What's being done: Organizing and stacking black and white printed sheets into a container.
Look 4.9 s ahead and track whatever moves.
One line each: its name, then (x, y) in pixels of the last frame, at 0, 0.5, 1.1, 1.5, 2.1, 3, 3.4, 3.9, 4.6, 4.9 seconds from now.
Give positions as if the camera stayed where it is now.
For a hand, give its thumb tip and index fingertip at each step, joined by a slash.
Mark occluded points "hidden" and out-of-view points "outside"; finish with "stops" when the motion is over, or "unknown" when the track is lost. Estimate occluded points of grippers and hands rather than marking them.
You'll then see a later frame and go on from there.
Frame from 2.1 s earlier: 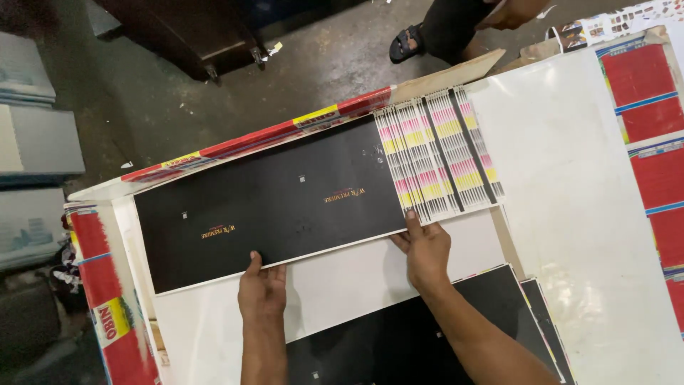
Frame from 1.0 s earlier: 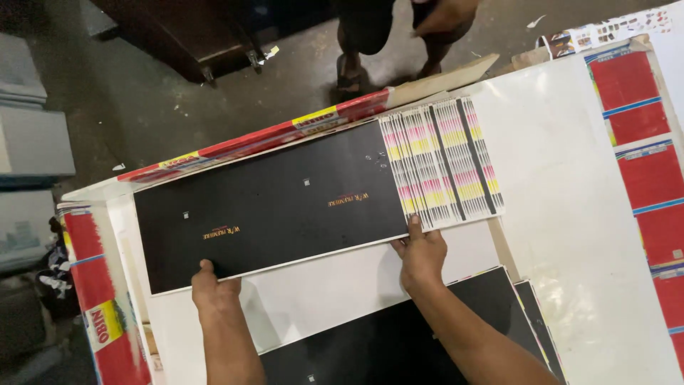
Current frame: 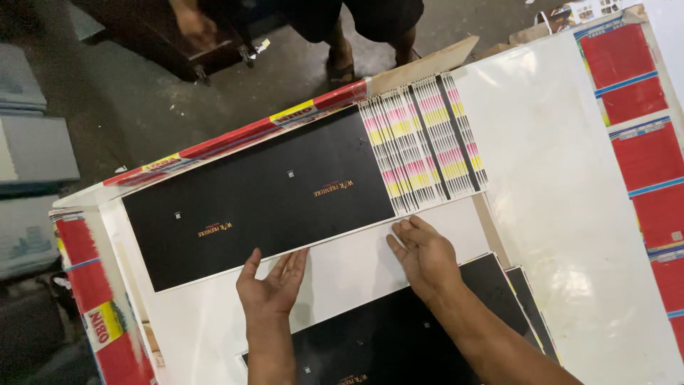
left hand: (257, 254)/(289, 253) (267, 269)/(289, 255) (345, 236)/(333, 237) (346, 234)/(335, 236) (342, 237)/(332, 234) stops
right hand: (408, 228)/(408, 219) (427, 237)/(422, 215) (427, 172)/(426, 151) (411, 120)/(401, 99) (412, 111)/(396, 101) (413, 97)/(408, 93) (391, 92)/(382, 93) (392, 92)/(380, 89) (392, 114)/(386, 91) (395, 140)/(394, 99)

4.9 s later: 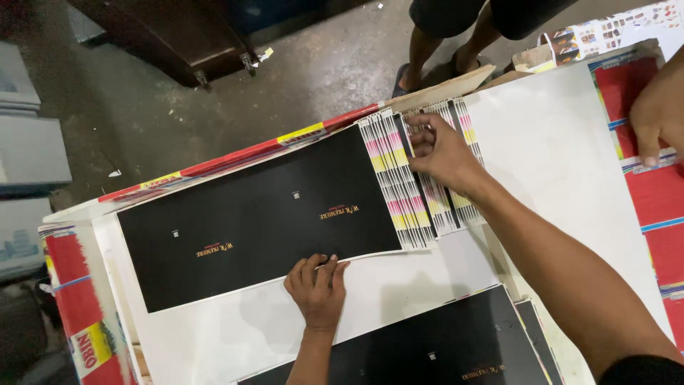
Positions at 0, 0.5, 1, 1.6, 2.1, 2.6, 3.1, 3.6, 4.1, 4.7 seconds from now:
black sheet with gold lettering: hidden hidden (373, 263) (368, 287) outside stops
left hand: (344, 262)/(334, 259) (343, 267)/(329, 258) (327, 276)/(321, 268) (322, 277)/(318, 267) (335, 271)/(308, 253) (204, 286)/(219, 286) (158, 306)/(170, 299) (154, 303)/(159, 299) (157, 300)/(161, 298) (155, 303)/(156, 301)
right hand: (408, 166)/(409, 122) (403, 234)/(436, 203) (350, 264)/(353, 260) (406, 337)/(392, 356) outside (417, 262)/(427, 235) (494, 228)/(535, 208) (494, 216)/(498, 197) (493, 219)/(499, 202) (407, 255)/(409, 242)

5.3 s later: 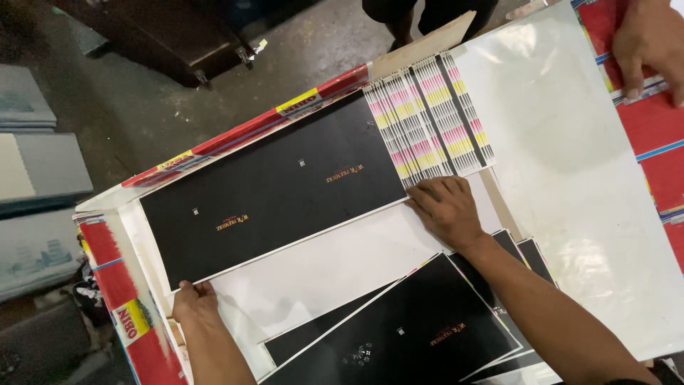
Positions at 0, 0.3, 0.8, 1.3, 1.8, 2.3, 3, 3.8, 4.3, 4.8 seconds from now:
left hand: (182, 286)/(186, 283) (181, 284)/(183, 284) (255, 252)/(281, 256) (265, 260)/(278, 252) (332, 232)/(286, 241) stops
right hand: (408, 201)/(408, 190) (407, 202)/(408, 190) (417, 209)/(431, 178) (428, 208)/(449, 174) (450, 191)/(471, 168) (473, 146)/(477, 141) (482, 142)/(478, 130) (465, 142)/(468, 139) (436, 155)/(454, 141) (429, 176)/(437, 164)

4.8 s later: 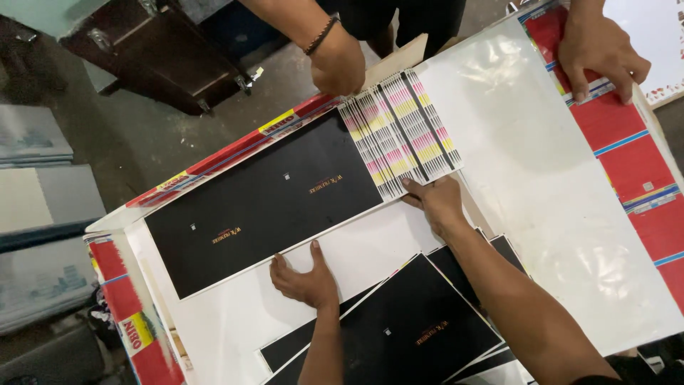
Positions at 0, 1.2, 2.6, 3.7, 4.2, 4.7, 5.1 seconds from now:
left hand: (318, 246)/(279, 255) (310, 251)/(277, 258) (311, 253)/(263, 270) (320, 237)/(314, 233) stops
right hand: (405, 182)/(413, 172) (421, 203)/(444, 184) (397, 203)/(386, 177) (385, 130)/(382, 116) (376, 115)/(372, 104) (379, 106)/(371, 104) (387, 103)/(374, 104)

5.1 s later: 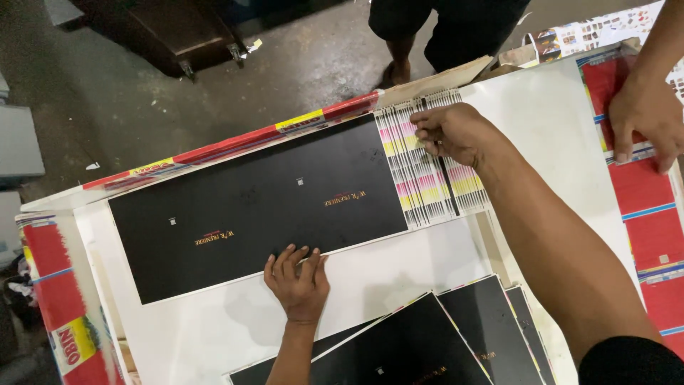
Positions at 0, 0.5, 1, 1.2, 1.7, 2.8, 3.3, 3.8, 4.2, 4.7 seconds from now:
black sheet with gold lettering: hidden hidden hidden hidden hidden (383, 300) (385, 370) stops
right hand: (428, 123)/(412, 120) (423, 127)/(411, 121) (411, 113)/(402, 127) (412, 114)/(404, 128) (415, 192)/(414, 143) (508, 352)/(510, 337) (449, 318)/(451, 300) (389, 235)/(385, 235) (392, 232)/(388, 237) (396, 256)/(400, 241)

